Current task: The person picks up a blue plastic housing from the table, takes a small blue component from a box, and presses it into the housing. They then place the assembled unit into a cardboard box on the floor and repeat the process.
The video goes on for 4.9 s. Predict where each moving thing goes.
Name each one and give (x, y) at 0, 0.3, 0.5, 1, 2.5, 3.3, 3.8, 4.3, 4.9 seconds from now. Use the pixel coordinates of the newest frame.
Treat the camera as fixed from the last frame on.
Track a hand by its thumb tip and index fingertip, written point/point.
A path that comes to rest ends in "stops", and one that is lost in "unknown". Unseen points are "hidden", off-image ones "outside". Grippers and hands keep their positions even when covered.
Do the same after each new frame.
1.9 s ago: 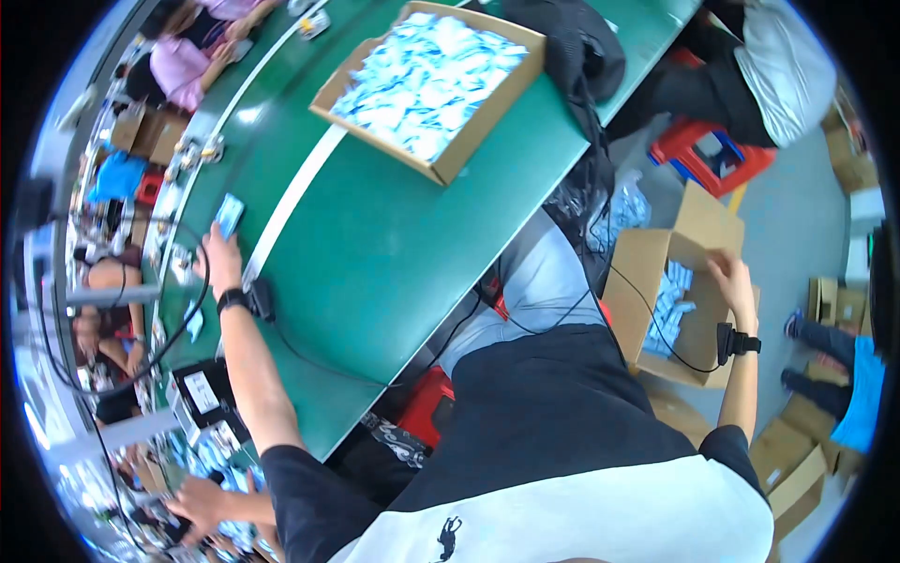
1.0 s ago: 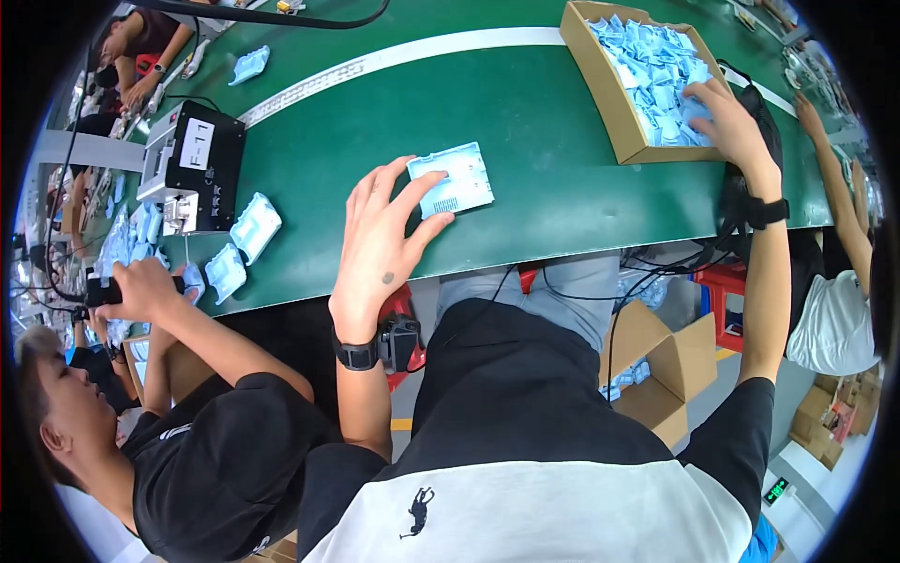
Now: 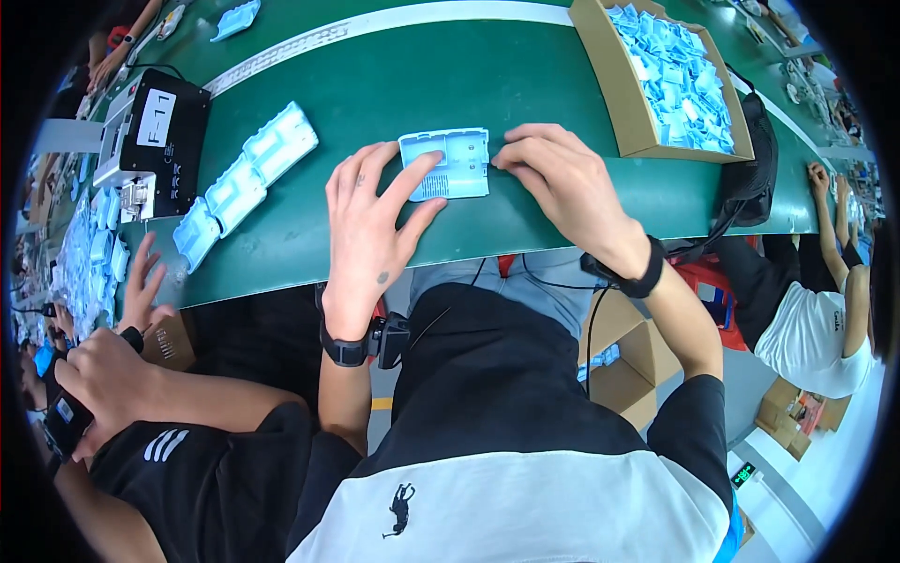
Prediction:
blue plastic housing: (444, 165) (443, 164) (442, 163) (436, 158) (470, 158) (471, 164) (527, 176) (641, 385) hidden
blue plastic housing: (281, 141) (281, 141) (281, 141) (281, 141) (281, 141) (281, 141) (281, 141) (279, 131) (397, 144)
small blue component: hidden (527, 159) (528, 156) (496, 178) (480, 150) (476, 158) hidden hidden hidden
right hand: (516, 173)/(507, 165) (547, 164)/(537, 155) (545, 149)/(532, 138) (513, 177)/(491, 161) (491, 151)/(489, 143) (484, 159)/(491, 150) (548, 174)/(549, 163) (633, 388)/(636, 390) (688, 142)/(692, 122)

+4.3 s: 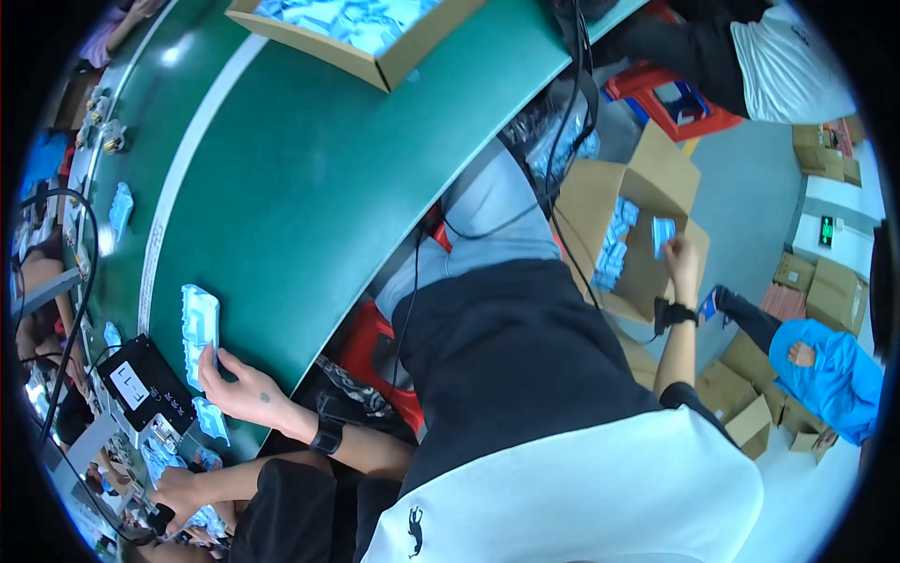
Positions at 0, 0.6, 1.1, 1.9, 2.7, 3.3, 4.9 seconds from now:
blue plastic housing: (200, 315) (264, 254) (299, 235) (315, 216) (316, 210) (643, 209) hidden
blue plastic housing: (197, 366) (197, 366) (197, 366) (197, 366) (197, 366) (193, 361) (286, 245)
small blue component: hidden hidden (361, 2) (319, 199) (291, 233) hidden hidden
left hand: (220, 351)/(207, 350) (253, 315)/(243, 306) (301, 296)/(287, 293) (317, 269)/(273, 250) (312, 266)/(289, 240) (215, 351)/(196, 352) (319, 263)/(263, 246)
right hand: (659, 243)/(664, 242) (407, 22)/(390, 4) (362, 16)/outside (333, 195)/(314, 188) (303, 220)/(295, 218) (655, 225)/(659, 219) (356, 200)/(353, 188)

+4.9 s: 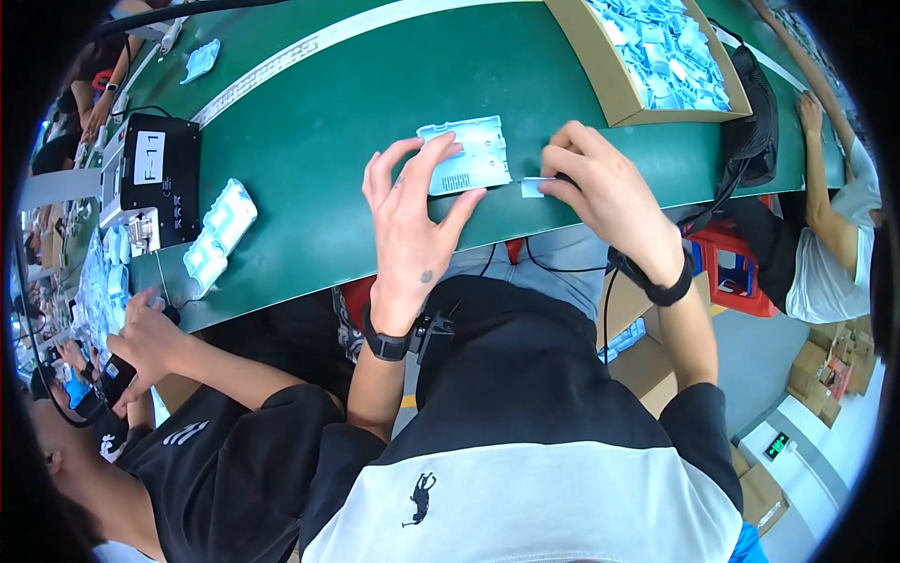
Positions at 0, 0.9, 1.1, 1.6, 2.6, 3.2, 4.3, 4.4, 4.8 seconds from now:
blue plastic housing: (465, 155) (467, 157) (512, 161) (660, 362) hidden hidden hidden hidden hidden
blue plastic housing: (229, 214) (229, 214) (229, 214) (226, 213) (272, 180) stops
blue plastic housing: outside outside outside outside outside (460, 111) (489, 150) (490, 150) (486, 141)
small blue component: (534, 187) (476, 148) hidden hidden hidden hidden hidden hidden hidden
small blue component: hidden hidden hidden hidden hidden (594, 131) (504, 141) (503, 139) hidden
left hand: (472, 193)/(452, 138) (479, 197)/(484, 159) (467, 193)/(462, 144) (249, 212)/(224, 210) outside (443, 144)/(437, 125) (484, 188)/(495, 145) stops
right hand: (551, 175)/(560, 165) (490, 152)/(498, 141) (547, 169)/(561, 161) (665, 372)/(666, 375) (624, 64)/(614, 55) (609, 141)/(609, 127) (515, 144)/(522, 136) stops

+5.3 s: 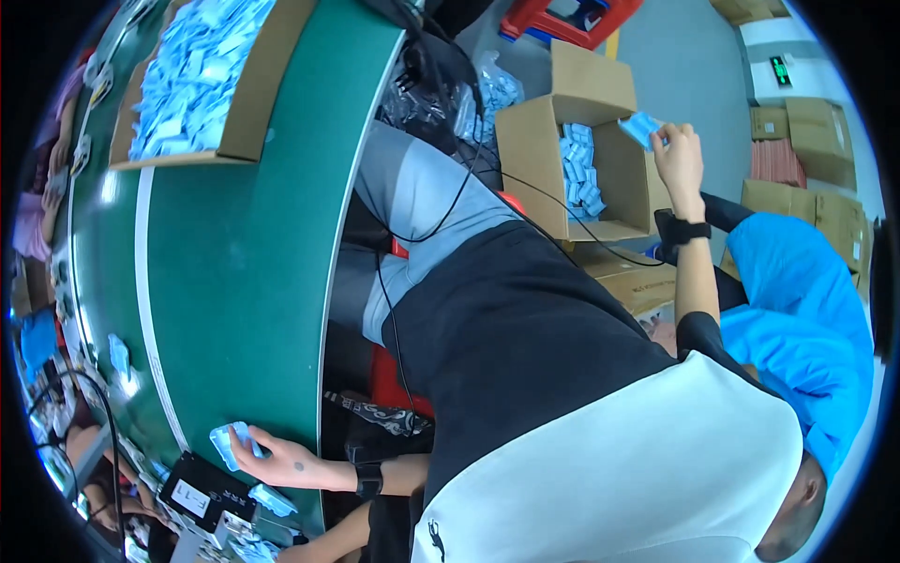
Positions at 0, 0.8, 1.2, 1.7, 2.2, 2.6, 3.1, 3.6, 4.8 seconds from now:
blue plastic housing: (232, 443) (237, 384) (244, 345) (246, 341) (249, 347) (249, 349) (250, 351) (242, 357) (570, 227)
blue plastic housing: (273, 500) (273, 500) (273, 500) (273, 500) (273, 500) (273, 500) (273, 500) (273, 500) (242, 470)
small blue component: hidden hidden (236, 99) (241, 275) (259, 298) (252, 325) (256, 329) hidden hidden
left hand: (246, 429)/(228, 429) (262, 379)/(244, 375) (280, 350)/(256, 347) (289, 335)/(260, 338) (293, 331)/(236, 336) (291, 329)/(235, 339) (290, 335)/(254, 336) (269, 372)/(232, 375) (233, 451)/(218, 460)
right hand: (617, 109)/(618, 103) (269, 60)/(252, 52) (246, 96)/(231, 94) (253, 270)/(222, 285) (265, 301)/(253, 293) (263, 326)/(254, 315) (256, 323)/(249, 314) (257, 325)/(245, 324) (572, 234)/(574, 242)

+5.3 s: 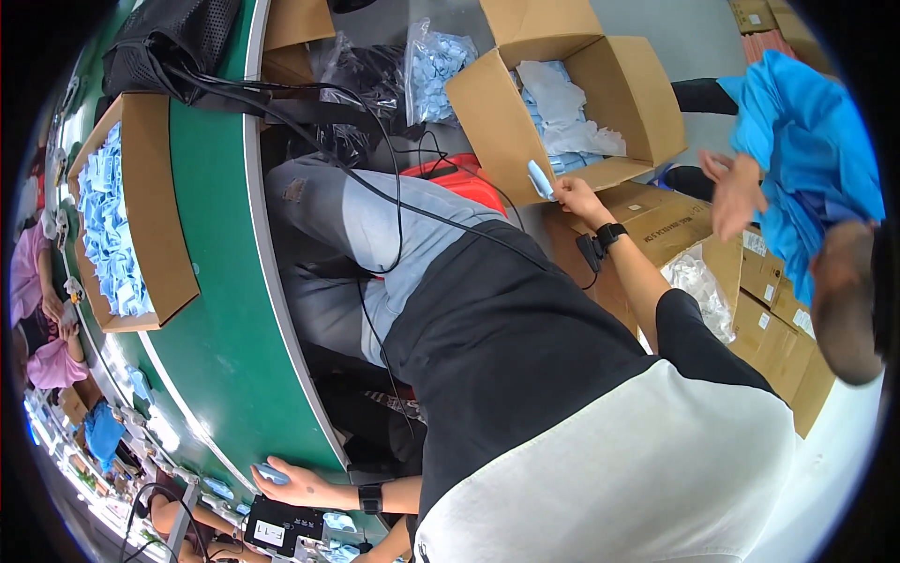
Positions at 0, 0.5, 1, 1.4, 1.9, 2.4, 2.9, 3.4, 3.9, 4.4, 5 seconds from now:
blue plastic housing: (540, 179) (546, 174) (473, 137) (235, 345) (204, 329) stops
blue plastic housing: (271, 474) (268, 468) (241, 441) (265, 436) (260, 421) (264, 423) (260, 428) (260, 442) (260, 432) stops
small blue component: hidden hidden hidden hidden hidden (131, 311) (264, 374) (257, 400) (251, 425) (251, 419) hidden
left hand: (264, 460)/(250, 469) (260, 457)/(243, 464) (261, 443)/(241, 446) (292, 435)/(272, 432) (293, 429)/(279, 423) (296, 426)/(280, 422) (292, 427)/(276, 425) (287, 437)/(272, 435) (283, 426)/(266, 434) (281, 421)/(259, 425) (284, 418)/(259, 424)
right hand: (548, 186)/(549, 192) (551, 183)/(551, 188) (498, 153)/(502, 149) (251, 318)/(233, 320) (138, 248)/(123, 256) (151, 318)/(141, 299) (273, 375)/(265, 358) (257, 357)/(255, 376) (245, 415)/(236, 417) (249, 409)/(244, 413) (234, 402)/(220, 407)

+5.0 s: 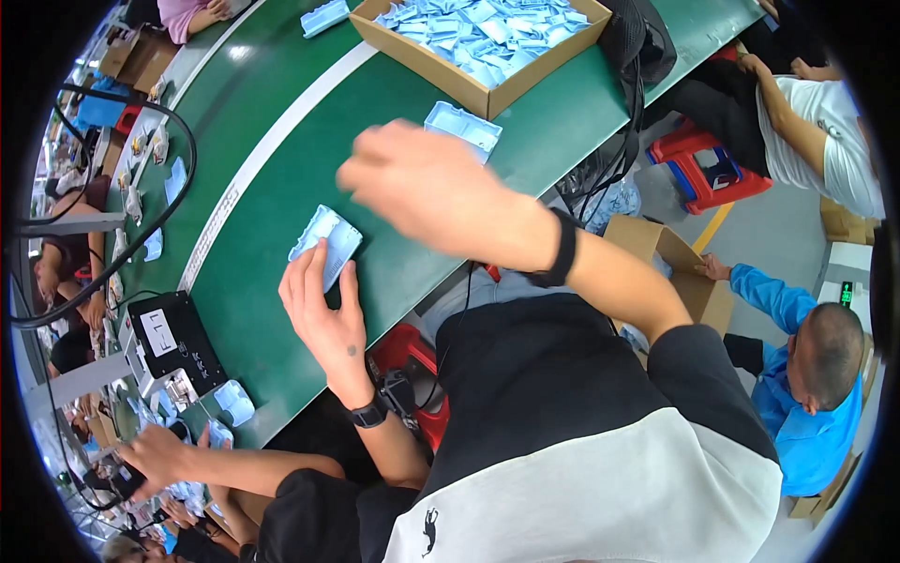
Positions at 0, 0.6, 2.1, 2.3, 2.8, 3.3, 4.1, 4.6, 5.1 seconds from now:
blue plastic housing: (463, 131) (441, 153) (549, 226) (690, 282) (625, 170) hidden hidden hidden hidden
blue plastic housing: (325, 245) (409, 219) (530, 319) (682, 322) (607, 167) hidden hidden hidden hidden
small blue component: hidden hidden hidden hidden hidden hidden hidden (515, 9) (560, 150)
left hand: (346, 268)/(322, 243) (401, 257)/(412, 213) (321, 284)/(283, 241) (317, 276)/(287, 238) (325, 272)/(308, 246) (329, 264)/(308, 248) (307, 199)/(288, 173) (276, 217)/(250, 192) (352, 10)/(349, 2)
right hand: (374, 197)/(364, 181) (458, 153)/(447, 138) (560, 320)/(564, 301) (688, 326)/(690, 327) (603, 173)/(609, 174) (590, 175)/(596, 166) (506, 23)/(492, 2) (514, 19)/(508, 7) (579, 148)/(563, 127)

